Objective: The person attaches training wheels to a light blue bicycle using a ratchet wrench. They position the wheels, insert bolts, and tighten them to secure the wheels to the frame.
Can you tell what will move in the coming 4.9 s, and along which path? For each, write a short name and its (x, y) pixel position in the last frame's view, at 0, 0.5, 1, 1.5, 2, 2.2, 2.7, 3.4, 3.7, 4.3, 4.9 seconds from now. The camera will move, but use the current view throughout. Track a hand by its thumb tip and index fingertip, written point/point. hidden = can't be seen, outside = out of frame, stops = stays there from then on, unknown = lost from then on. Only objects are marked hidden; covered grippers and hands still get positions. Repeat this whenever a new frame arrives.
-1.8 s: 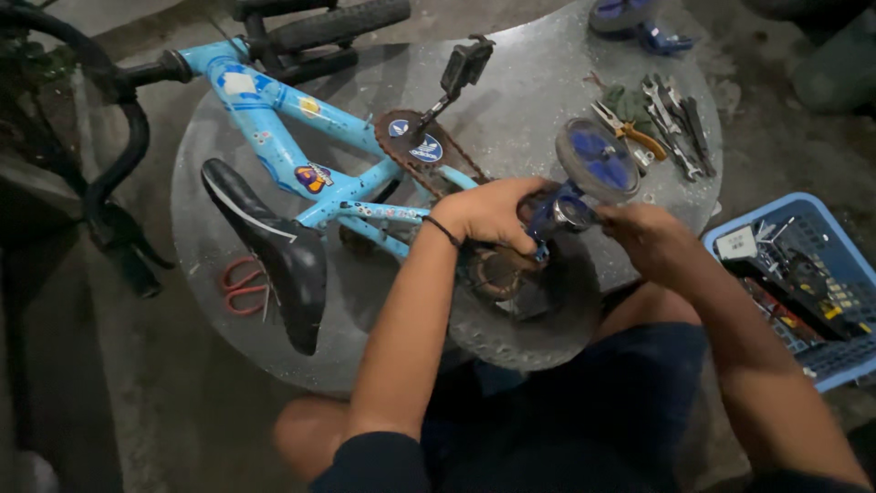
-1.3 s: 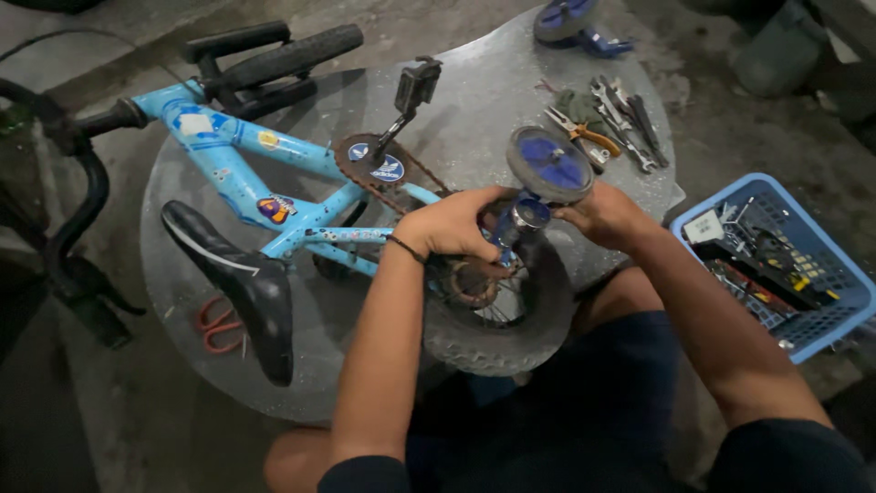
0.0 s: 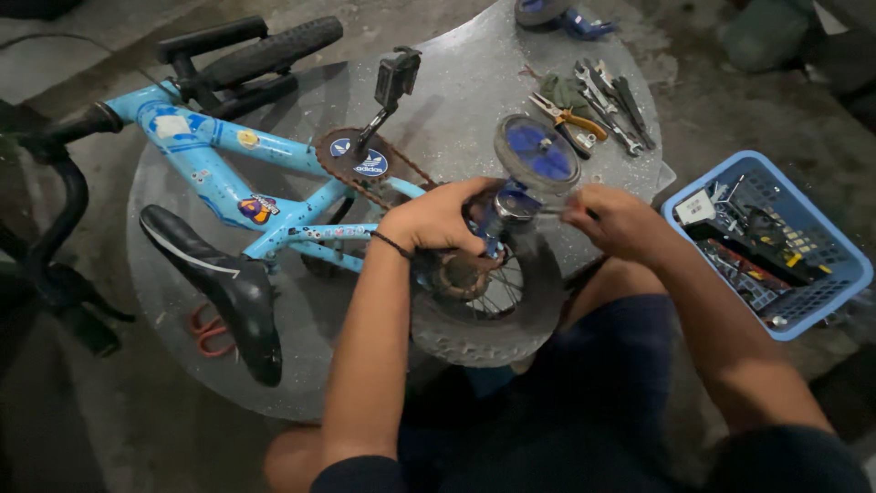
light blue children's bicycle: (312, 207) (303, 206) (309, 199) (308, 202) (312, 198) (314, 196) (319, 196) (313, 195) (322, 192) stops
ratchet wrench with red and black handle: (567, 211) (552, 189) (572, 263) (549, 190) (563, 207) (556, 204) (532, 198) (549, 192) (547, 207) (553, 210) (554, 211)
blue training wheel with bracket: (537, 153) (520, 148) (525, 153) (529, 159) (530, 157) (529, 154) (514, 148) (516, 148) (522, 156) (531, 159) (536, 159)
left hand: (484, 252)/(505, 188) (476, 250)/(496, 187) (475, 257)/(497, 191) (477, 255)/(503, 193) (478, 254)/(501, 193) (478, 254)/(499, 190) (469, 248)/(484, 185) (465, 249)/(482, 186) (471, 253)/(491, 190) (477, 254)/(500, 188) (480, 255)/(502, 187)
right hand: (561, 220)/(569, 213) (547, 203)/(555, 184) (571, 295)/(587, 264) (542, 197)/(533, 178) (558, 218)/(566, 203) (548, 217)/(560, 199) (533, 206)/(542, 187) (636, 188)/(663, 159) (570, 219)/(574, 188) (555, 220)/(567, 193) (556, 220)/(567, 192)

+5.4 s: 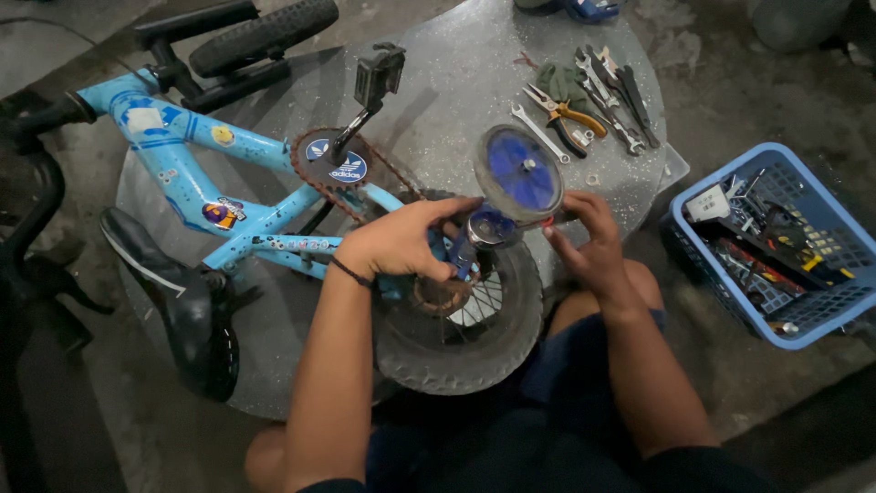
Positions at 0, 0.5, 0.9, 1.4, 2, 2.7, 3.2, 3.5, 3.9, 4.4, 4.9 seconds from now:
light blue children's bicycle: (285, 212) (283, 217) (281, 216) (288, 211) (269, 220) (266, 220) (264, 220) (259, 222) (279, 211) stops
ratchet wrench with red and black handle: (545, 220) (545, 218) (552, 224) (551, 313) (518, 207) (537, 301) (511, 211) (519, 219) (555, 302) (542, 211) (569, 309)
blue training wheel with bracket: (519, 173) (520, 178) (522, 181) (531, 184) (502, 171) (508, 176) (494, 173) (493, 177) (519, 173) (517, 174) (524, 179)
left hand: (450, 275)/(481, 203) (448, 277)/(483, 207) (448, 282)/(483, 210) (452, 280)/(491, 214) (438, 274)/(467, 205) (435, 281)/(467, 209) (429, 279)/(458, 208) (426, 284)/(456, 216) (445, 278)/(477, 208) (453, 276)/(485, 207) (455, 280)/(488, 213)
right hand: (547, 229)/(558, 201) (541, 225)/(541, 206) (548, 234)/(555, 218) (548, 357)/(564, 316) (523, 217)/(515, 183) (537, 340)/(549, 295) (510, 212)/(510, 173) (521, 230)/(531, 207) (556, 336)/(573, 309) (532, 204)/(528, 174) (573, 335)/(584, 302)

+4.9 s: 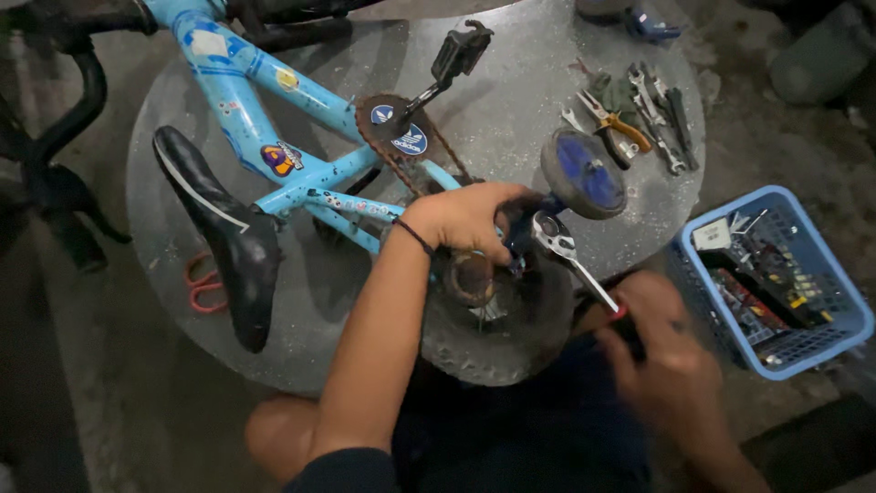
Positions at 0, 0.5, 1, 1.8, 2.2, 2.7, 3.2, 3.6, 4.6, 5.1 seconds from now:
ratchet wrench with red and black handle: (609, 304) (590, 220) (606, 272) (584, 218) (593, 314) (585, 225) (594, 240) (596, 316) (607, 274) (598, 264)
right hand: (610, 330)/(625, 300) (584, 224)/(576, 213) (600, 277)/(609, 278) (578, 224)/(575, 210) (591, 347)/(617, 316) (580, 232)/(575, 213) (593, 252)/(597, 239) (589, 340)/(609, 309) (600, 289)/(610, 278) (601, 280)/(594, 265)

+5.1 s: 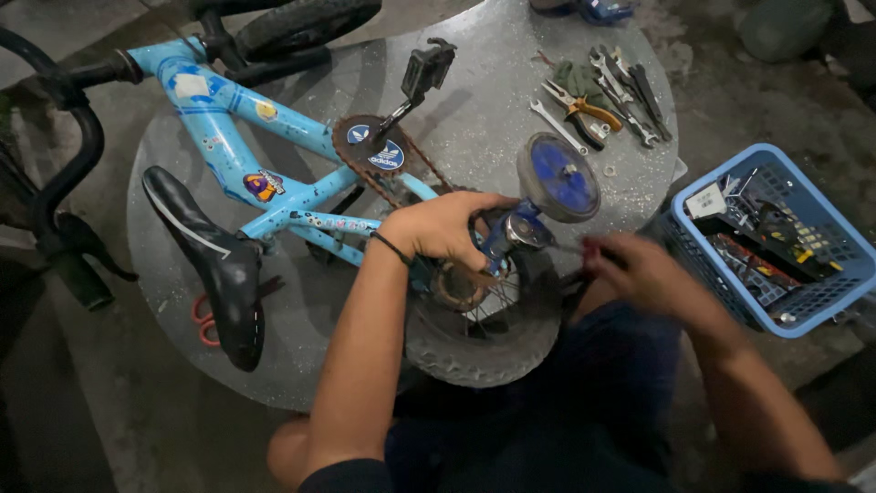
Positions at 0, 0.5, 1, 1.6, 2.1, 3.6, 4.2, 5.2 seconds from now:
ratchet wrench with red and black handle: (583, 249) (578, 230) (578, 305) (573, 254) (568, 250) (565, 250) (561, 334) (579, 266)
blue training wheel with bracket: (558, 177) (552, 175) (554, 180) (556, 187) (562, 190) (565, 204) stops
left hand: (481, 270)/(518, 202) (475, 268)/(511, 202) (476, 271)/(516, 209) (498, 288)/(525, 190) (484, 272)/(519, 205) (482, 290)/(520, 220) stops
right hand: (587, 265)/(579, 251) (583, 243)/(578, 226) (572, 333)/(584, 310) (570, 269)/(570, 249) (568, 264)/(574, 256) (568, 258)/(561, 239) (562, 381)/(556, 347) (585, 282)/(585, 262)

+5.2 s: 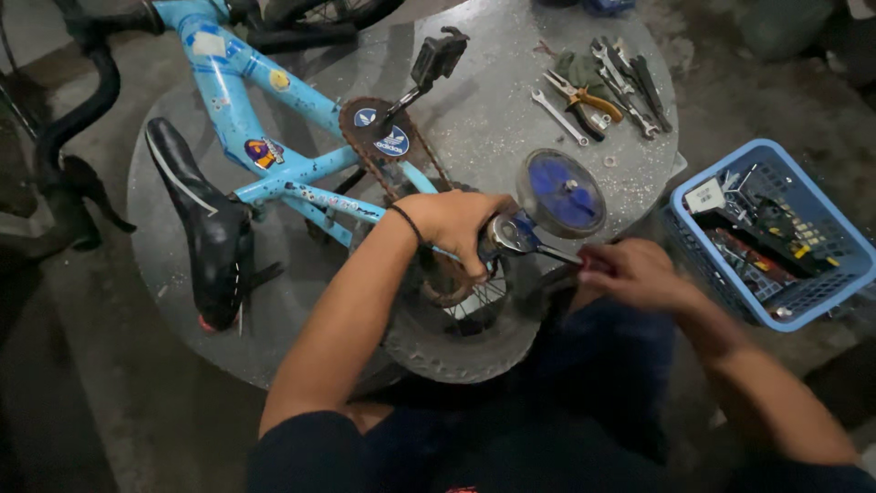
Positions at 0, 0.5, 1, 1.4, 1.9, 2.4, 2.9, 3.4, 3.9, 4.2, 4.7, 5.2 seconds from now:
light blue children's bicycle: (328, 163) (330, 161) (325, 158) (315, 165) (317, 163) (307, 175) (304, 166) (293, 160) (299, 160) (310, 150) (308, 158) (311, 145)
ratchet wrench with red and black handle: (578, 262) (551, 315) (561, 279) (552, 296) (552, 288) (552, 287) (558, 191) (539, 133) (553, 140) (575, 144) (571, 150) (564, 228)
blue training wheel with bracket: (561, 193) (557, 181) (553, 186) (548, 193) (548, 190) (538, 192) (519, 120) (522, 89) (527, 96) (549, 97) (543, 100) (555, 109)
left hand: (476, 279)/(514, 213) (478, 274)/(515, 201) (464, 228)/(453, 138) (153, 272)/(109, 250) (168, 251)/(215, 229) (175, 210)/(203, 213) (191, 225)/(216, 219) (186, 232)/(201, 222) (503, 171)/(473, 161) (496, 183)/(475, 166) (493, 190)/(467, 180) (494, 201)/(472, 187)
right hand: (582, 277)/(583, 258) (565, 347)/(543, 343) (562, 299)/(539, 271) (565, 325)/(546, 274) (542, 267)/(533, 240) (500, 266)/(506, 239) (508, 188)/(508, 181) (549, 172)/(548, 177) (557, 153)/(553, 132) (583, 157)/(580, 141) (579, 158)/(575, 142) (570, 271)/(587, 217)

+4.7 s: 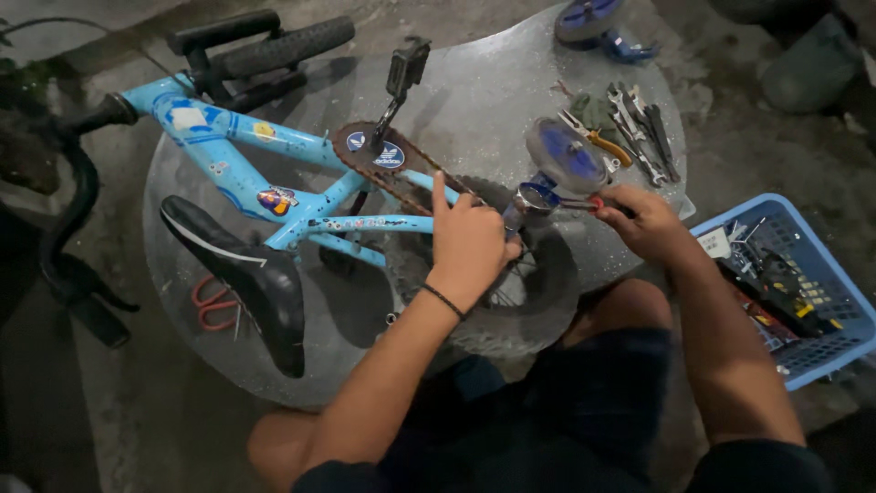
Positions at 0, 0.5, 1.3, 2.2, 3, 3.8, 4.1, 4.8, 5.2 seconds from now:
ratchet wrench with red and black handle: (591, 204) (586, 291) (595, 229) (582, 216) (597, 292) (607, 261) (579, 314) (594, 242) (578, 310)
blue training wheel with bracket: (567, 156) (578, 165) (573, 173) (566, 175) (573, 179) (579, 192) stops
left hand: (514, 243)/(488, 231) (514, 253)/(492, 237) (513, 265)/(490, 247) (505, 266)/(488, 243) (509, 265)/(492, 239) (509, 273)/(492, 251) (504, 266)/(492, 241) stops
right hand: (599, 213)/(595, 196) (591, 336)/(609, 282) (609, 244)/(600, 221) (592, 223)/(582, 206) (617, 338)/(611, 288) (611, 279)/(605, 243) (588, 378)/(597, 314) (611, 258)/(603, 233) (588, 376)/(600, 314)

